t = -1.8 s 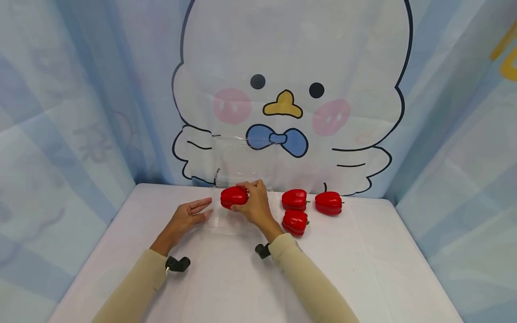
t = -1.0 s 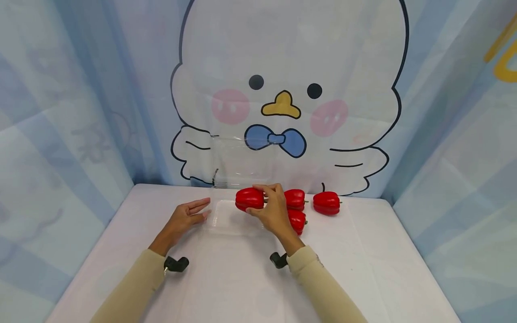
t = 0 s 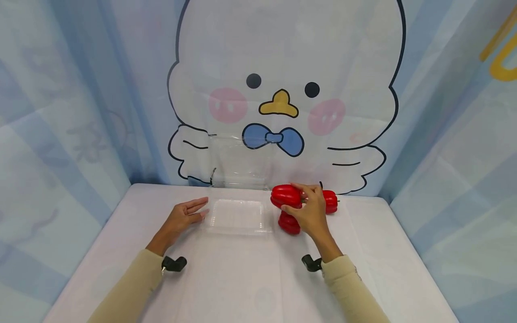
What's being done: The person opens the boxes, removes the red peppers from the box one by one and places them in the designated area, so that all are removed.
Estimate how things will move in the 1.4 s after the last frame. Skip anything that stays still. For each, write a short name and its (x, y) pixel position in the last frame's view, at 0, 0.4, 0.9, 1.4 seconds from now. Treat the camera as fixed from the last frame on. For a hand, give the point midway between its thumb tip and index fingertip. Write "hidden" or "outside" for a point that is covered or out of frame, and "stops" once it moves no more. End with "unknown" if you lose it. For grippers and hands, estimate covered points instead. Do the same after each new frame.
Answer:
red bell pepper: (286, 196) (303, 200) (320, 208) (329, 218)
right hand: (289, 194) (306, 197) (323, 205) (333, 213)

